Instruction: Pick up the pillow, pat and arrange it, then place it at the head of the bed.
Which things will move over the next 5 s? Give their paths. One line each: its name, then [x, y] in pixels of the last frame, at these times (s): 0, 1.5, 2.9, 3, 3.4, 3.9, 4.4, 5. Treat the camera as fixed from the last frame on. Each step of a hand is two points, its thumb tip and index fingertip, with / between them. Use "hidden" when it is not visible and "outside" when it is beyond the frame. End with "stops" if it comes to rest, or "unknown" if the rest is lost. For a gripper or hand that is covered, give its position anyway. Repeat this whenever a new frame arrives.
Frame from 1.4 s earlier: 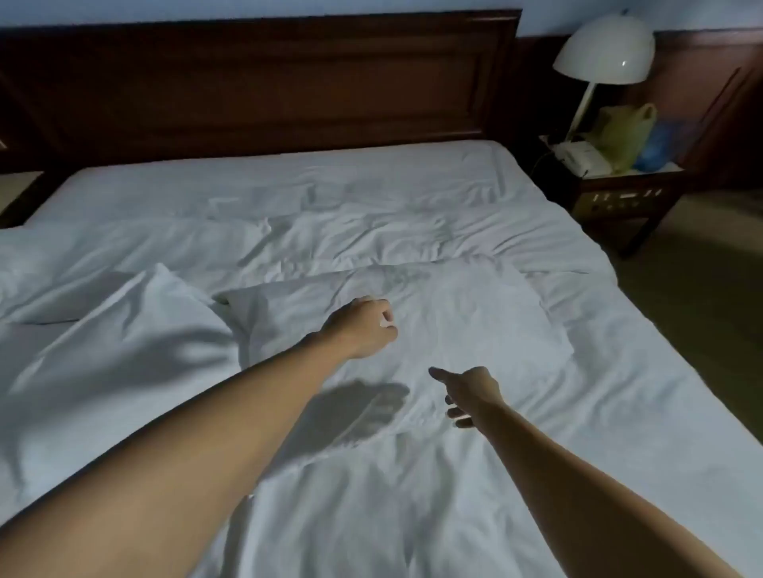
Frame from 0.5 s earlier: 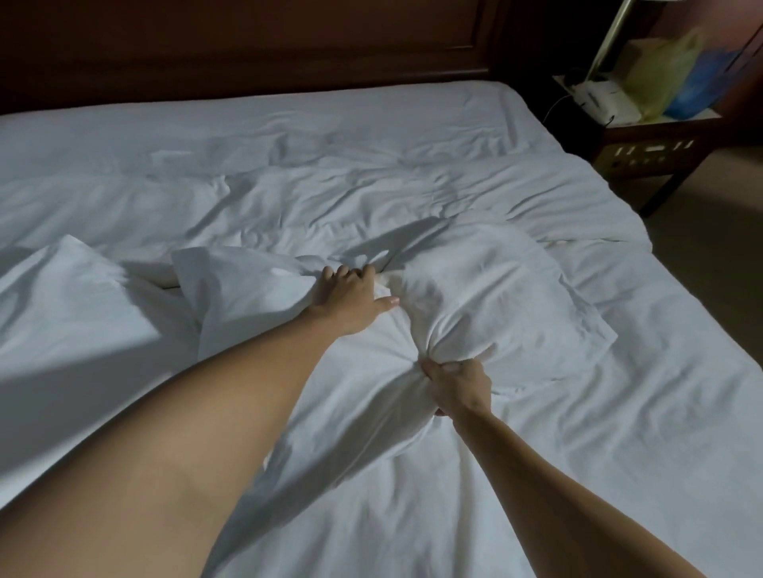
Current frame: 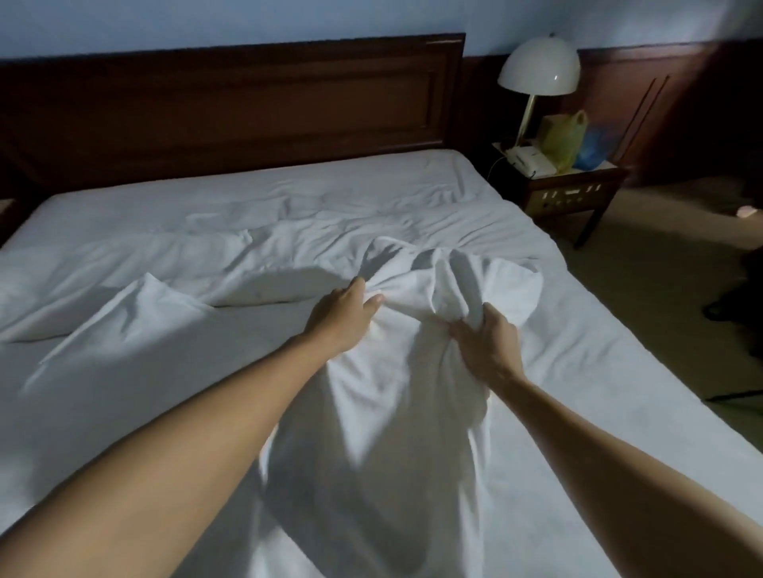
white pillow: [396, 399] outside outside outside [739, 82] [585, 72] [477, 80] [404, 126]
left hand: [382, 291]/[358, 303] outside outside outside [703, 16]/[716, 26] [541, 34]/[555, 39] [442, 67]/[452, 73] [378, 127]/[382, 140]
right hand: [454, 321]/[468, 328] outside outside outside [696, 6]/[700, 9] [539, 34]/[540, 36] [434, 64]/[432, 65] [369, 109]/[364, 109]

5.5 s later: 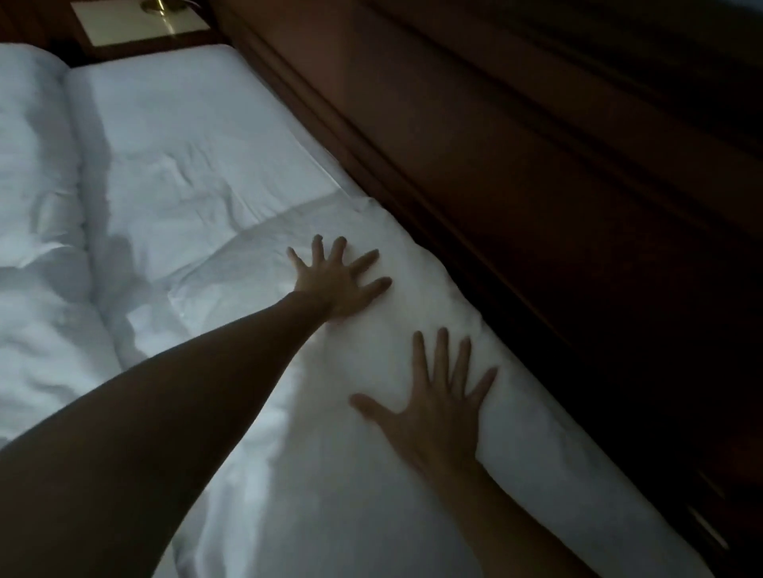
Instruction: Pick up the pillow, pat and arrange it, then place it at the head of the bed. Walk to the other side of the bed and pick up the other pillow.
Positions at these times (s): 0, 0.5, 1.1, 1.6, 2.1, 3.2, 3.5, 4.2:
white pillow: [381, 393] [375, 404] [373, 391] [370, 402] [360, 343] stops
left hand: [388, 279]/[375, 250] [339, 280]/[327, 265] [290, 309]/[267, 334] [259, 326]/[252, 342] unknown
right hand: [357, 393]/[425, 329] [412, 355]/[445, 326] [466, 295]/[472, 302] [446, 308]/[462, 301] outside unknown

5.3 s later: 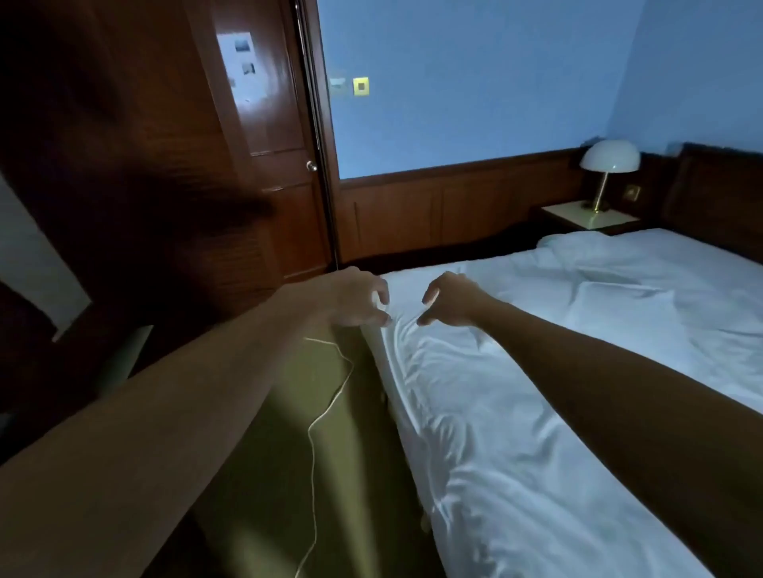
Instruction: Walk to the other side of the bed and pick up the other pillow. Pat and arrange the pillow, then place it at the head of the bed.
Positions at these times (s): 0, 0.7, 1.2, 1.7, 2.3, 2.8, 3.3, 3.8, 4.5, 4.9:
white pillow: [620, 328] [620, 328] [620, 328] [620, 328] [555, 339] [546, 319] [461, 270] [407, 227] [445, 203] [480, 193]
left hand: [394, 321]/[386, 307] [426, 194]/[429, 194] [502, 216]/[505, 218] [532, 264]/[533, 265] [565, 286]/[564, 282] [541, 264]/[537, 260] [469, 215]/[463, 212] [409, 177]/[405, 175] [450, 150]/[445, 151] [490, 140]/[485, 142]
right hand: [415, 324]/[427, 307] [447, 216]/[462, 217] [519, 242]/[534, 254] [552, 290]/[557, 305] [579, 301]/[592, 325] [563, 287]/[577, 297] [493, 222]/[493, 230] [430, 180]/[431, 185] [465, 150]/[465, 156] [501, 140]/[498, 144]

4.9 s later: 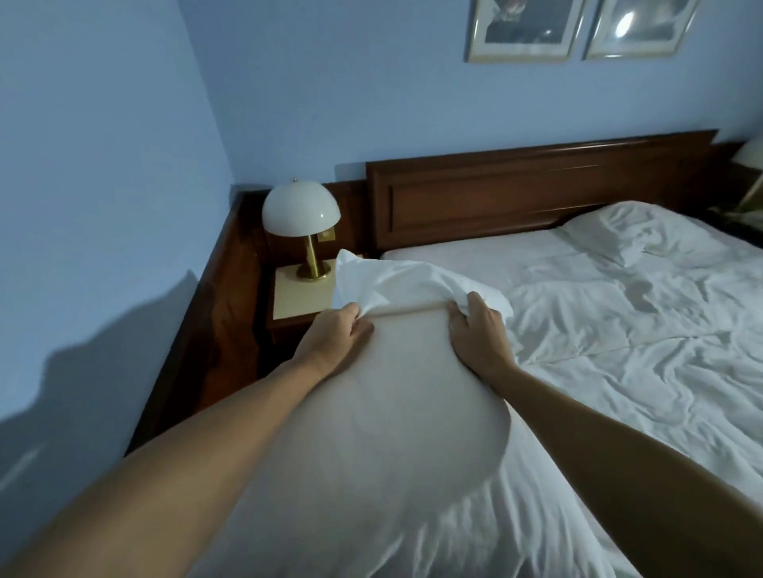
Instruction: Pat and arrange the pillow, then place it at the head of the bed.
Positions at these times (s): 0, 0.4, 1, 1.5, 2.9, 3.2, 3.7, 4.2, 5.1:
white pillow: [405, 435] [410, 330] [477, 248] [513, 221] [512, 258] [504, 260] [495, 260] stops
left hand: [368, 319]/[352, 333] [396, 241]/[380, 251] [483, 185]/[469, 187] [517, 179]/[506, 180] [520, 238]/[523, 228] [520, 237]/[520, 232] [510, 253]/[507, 242] [490, 234]/[487, 231] [483, 225]/[480, 227]
right hand: [455, 305]/[467, 322] [464, 241]/[473, 255] [535, 190]/[540, 201] [556, 188]/[556, 194] [528, 232]/[546, 231] [525, 233]/[543, 234] [511, 243]/[526, 239] [520, 245]/[536, 244] [521, 238]/[546, 242]

